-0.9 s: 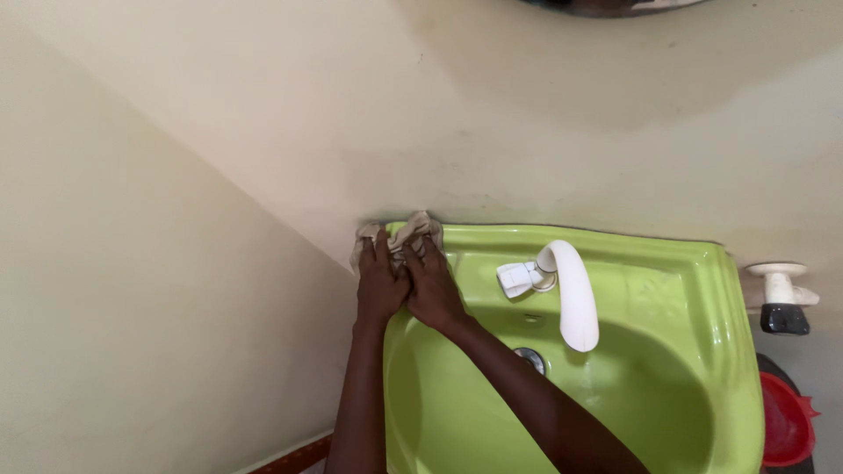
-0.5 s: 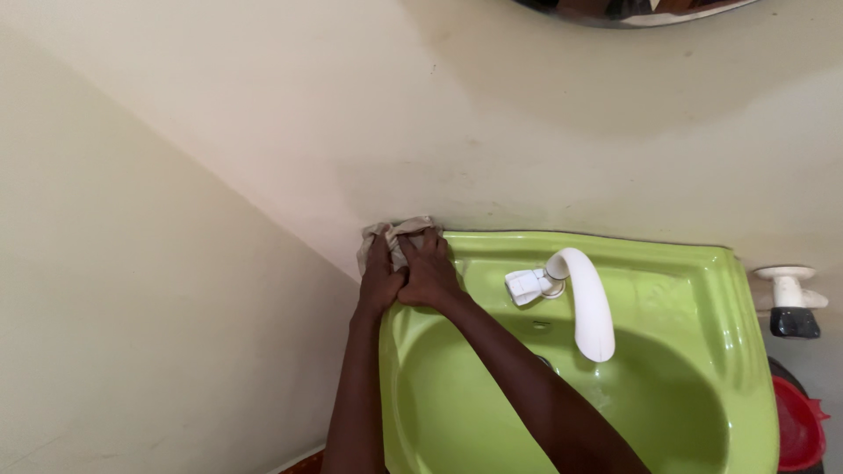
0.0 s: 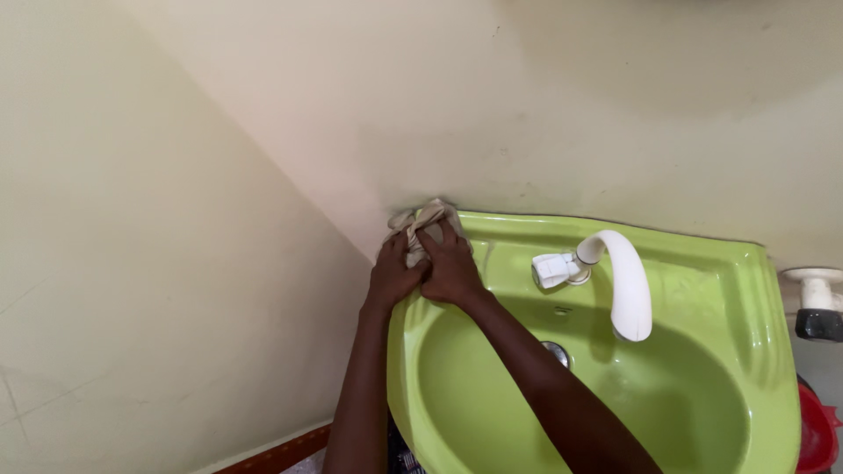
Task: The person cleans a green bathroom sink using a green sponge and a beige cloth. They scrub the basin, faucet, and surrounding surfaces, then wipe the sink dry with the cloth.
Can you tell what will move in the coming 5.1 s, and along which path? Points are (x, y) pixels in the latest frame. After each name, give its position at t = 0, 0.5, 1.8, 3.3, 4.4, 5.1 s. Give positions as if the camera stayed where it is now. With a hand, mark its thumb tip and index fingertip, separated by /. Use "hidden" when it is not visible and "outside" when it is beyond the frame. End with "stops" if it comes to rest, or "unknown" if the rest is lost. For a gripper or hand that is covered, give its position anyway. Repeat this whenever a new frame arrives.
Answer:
beige cloth: (424, 228) (414, 279) outside (735, 458) (704, 281) (600, 287)
left hand: (428, 263)/(408, 223) (417, 320)/(385, 285) outside outside (687, 328)/(690, 282) (588, 341)/(596, 303)
right hand: (424, 278)/(416, 229) (415, 337)/(396, 288) outside/(486, 471) outside/(746, 460) (690, 277)/(736, 250) (581, 303)/(572, 257)

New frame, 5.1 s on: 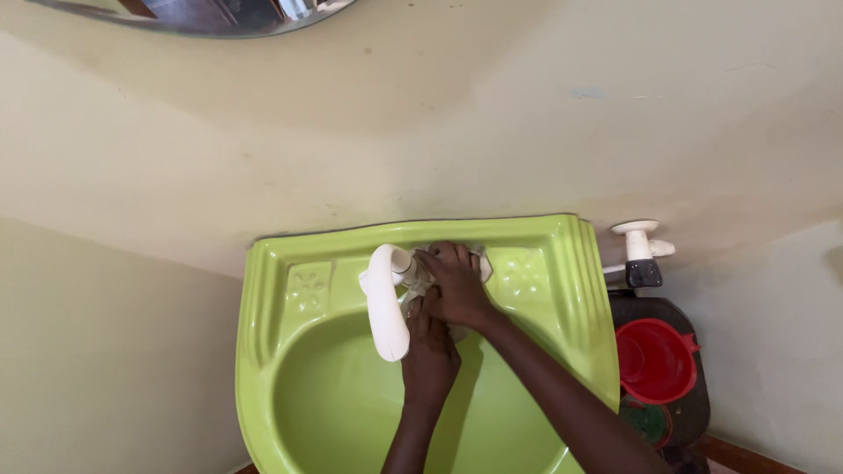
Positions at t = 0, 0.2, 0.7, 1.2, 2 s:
beige cloth: (445, 279) (442, 281) (492, 278) (527, 334) (300, 282)
left hand: (440, 334)/(440, 297) (440, 333)/(434, 299) (504, 329)/(510, 295) (512, 383)/(529, 364) (306, 335)/(278, 303)
right hand: (432, 298)/(417, 254) (430, 300)/(410, 257) (513, 293)/(517, 255) (537, 361)/(528, 317) (300, 316)/(293, 272)

